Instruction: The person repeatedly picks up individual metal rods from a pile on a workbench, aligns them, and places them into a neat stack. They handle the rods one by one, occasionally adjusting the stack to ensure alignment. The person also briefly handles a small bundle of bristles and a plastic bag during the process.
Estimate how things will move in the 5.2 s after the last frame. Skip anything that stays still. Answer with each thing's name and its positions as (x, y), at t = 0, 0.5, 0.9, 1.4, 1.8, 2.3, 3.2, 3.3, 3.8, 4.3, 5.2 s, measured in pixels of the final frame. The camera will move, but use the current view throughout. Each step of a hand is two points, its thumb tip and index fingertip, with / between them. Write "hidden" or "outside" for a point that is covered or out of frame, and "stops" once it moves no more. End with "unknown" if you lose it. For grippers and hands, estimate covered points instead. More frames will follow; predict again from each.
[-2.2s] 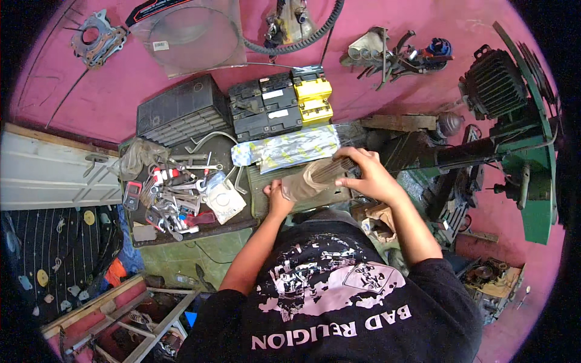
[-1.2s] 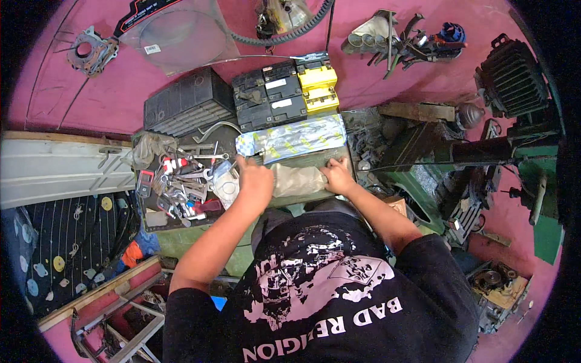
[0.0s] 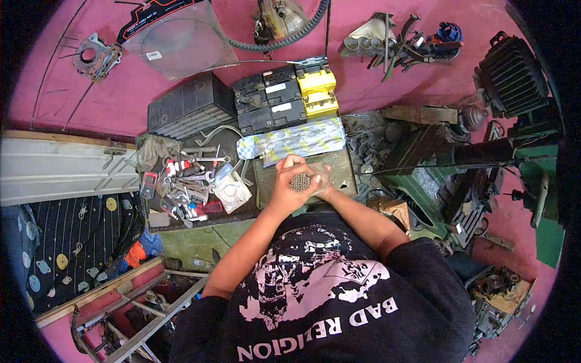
bundle of welding rods in a plastic sleeve: (302, 181) (288, 176) (299, 147) (300, 143) (295, 140) (295, 140) (295, 141) (296, 141) (298, 140) (295, 142) (292, 140)
left hand: (318, 178)/(311, 177) (285, 168)/(281, 167) (254, 151)/(257, 145) (265, 162)/(261, 148) (260, 157)/(256, 144) (257, 157)/(253, 143) (271, 146)/(265, 146) (269, 142)/(266, 147) (262, 138)/(263, 140) (258, 139)/(254, 142) (255, 136)/(254, 138)
right hand: (298, 185)/(298, 172) (305, 184)/(307, 175) (341, 153)/(344, 146) (343, 138)/(344, 134) (335, 139)/(334, 129) (336, 142)/(334, 126) (311, 151)/(320, 143) (313, 147)/(321, 139) (326, 124)/(329, 130) (326, 129)/(332, 135) (325, 131)/(327, 128)

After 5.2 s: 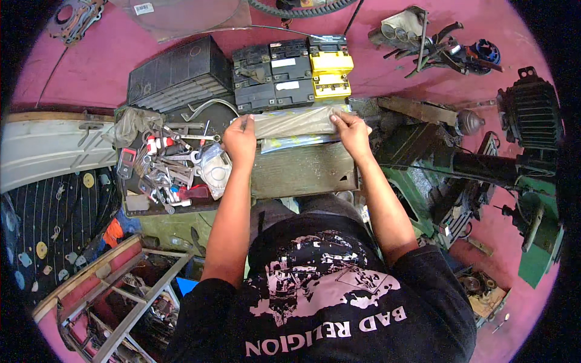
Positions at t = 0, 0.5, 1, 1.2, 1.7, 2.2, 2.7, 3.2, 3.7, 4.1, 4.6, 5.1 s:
left hand: (252, 116)/(250, 117) (258, 131)/(250, 125) (262, 133)/(253, 126) (287, 131)/(273, 112) (295, 137)/(272, 113) unknown
right hand: (332, 118)/(333, 114) (337, 121)/(343, 123) (341, 119)/(347, 110) (312, 124)/(320, 103) (304, 131)/(313, 107) (304, 132)/(314, 109) (359, 117)/(362, 101) (363, 110)/(354, 97) (364, 110)/(354, 97) (362, 109)/(352, 98) (370, 113)/(357, 100) (358, 124)/(358, 109)

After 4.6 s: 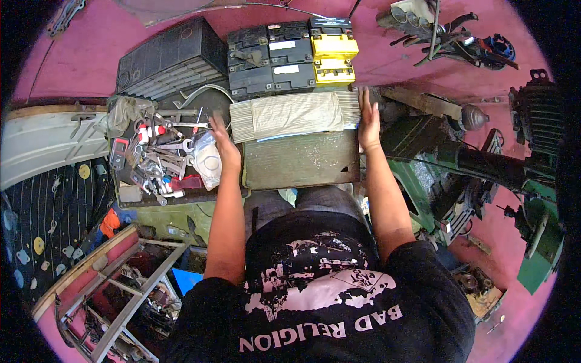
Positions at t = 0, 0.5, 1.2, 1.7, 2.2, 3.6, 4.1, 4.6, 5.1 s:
left hand: (218, 131)/(220, 111) (228, 134)/(225, 117) (239, 126)/(217, 118) unknown
right hand: (375, 102)/(361, 87) (362, 112)/(362, 97) (354, 106)/(363, 92) (351, 106)/(368, 91) (342, 96)/(359, 78) unknown

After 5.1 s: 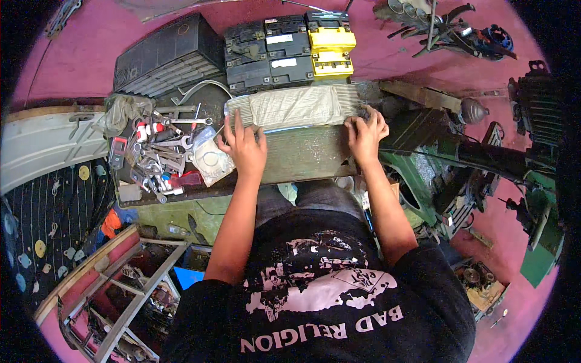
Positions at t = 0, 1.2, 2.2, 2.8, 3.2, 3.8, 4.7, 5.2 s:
left hand: (262, 132)/(254, 131) (258, 137)/(256, 130) (273, 128)/(252, 106) (241, 142)/(216, 128) (197, 191)/(179, 181) (168, 195)/(160, 181) (148, 156)/(134, 139) (154, 150)/(146, 141)
right hand: (349, 125)/(353, 122) (353, 125)/(358, 116) (326, 114)/(341, 92) (326, 118)/(337, 95) (290, 155)/(296, 130) (232, 142)/(246, 136) (152, 151)/(139, 136) (152, 138)/(152, 132)

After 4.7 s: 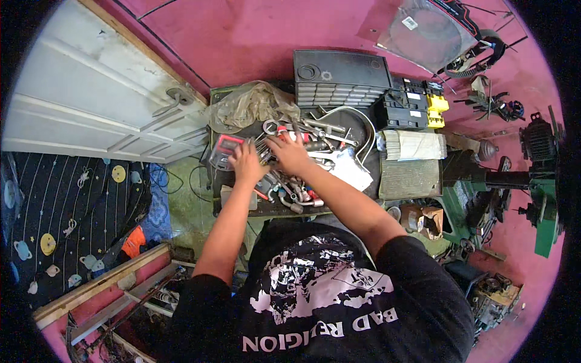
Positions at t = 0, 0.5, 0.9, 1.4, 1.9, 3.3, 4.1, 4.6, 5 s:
small bundle of thin metal spokes: (263, 149) (262, 147) (259, 149) (250, 137) (357, 151) (396, 187) (396, 186) (390, 181) (378, 179)
left hand: (268, 164)/(254, 142) (269, 160)/(261, 149) (257, 156)/(257, 157) (240, 149)/(236, 130) (372, 170)/(362, 155) (398, 192)/(399, 181) (403, 190)/(403, 181) (390, 189)/(387, 172) (373, 190)/(373, 172)
right hand: (280, 159)/(270, 140) (269, 147)/(266, 142) (267, 151)/(267, 149) (255, 149)/(257, 137) (348, 164)/(346, 160) (381, 190)/(381, 176) (382, 188)/(380, 179) (388, 187)/(387, 178) (379, 182)/(378, 175)

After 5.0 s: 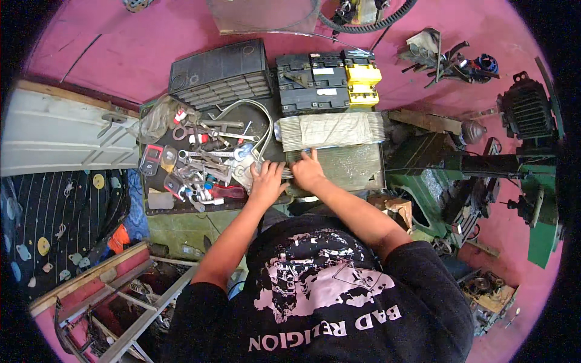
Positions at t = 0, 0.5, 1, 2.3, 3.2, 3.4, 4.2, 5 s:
left hand: (286, 184)/(282, 165) (284, 192)/(276, 171) (285, 184)/(276, 164) (247, 76)/(243, 53) (258, 181)/(255, 181) (261, 175)/(258, 178) (271, 187)/(264, 179) (248, 182)/(245, 180)
right hand: (297, 175)/(297, 167) (292, 189)/(293, 165) (284, 180)/(284, 160) (257, 59)/(260, 56) (277, 183)/(274, 186) (306, 176)/(301, 178) (321, 178)/(325, 173) (293, 102)/(293, 101)

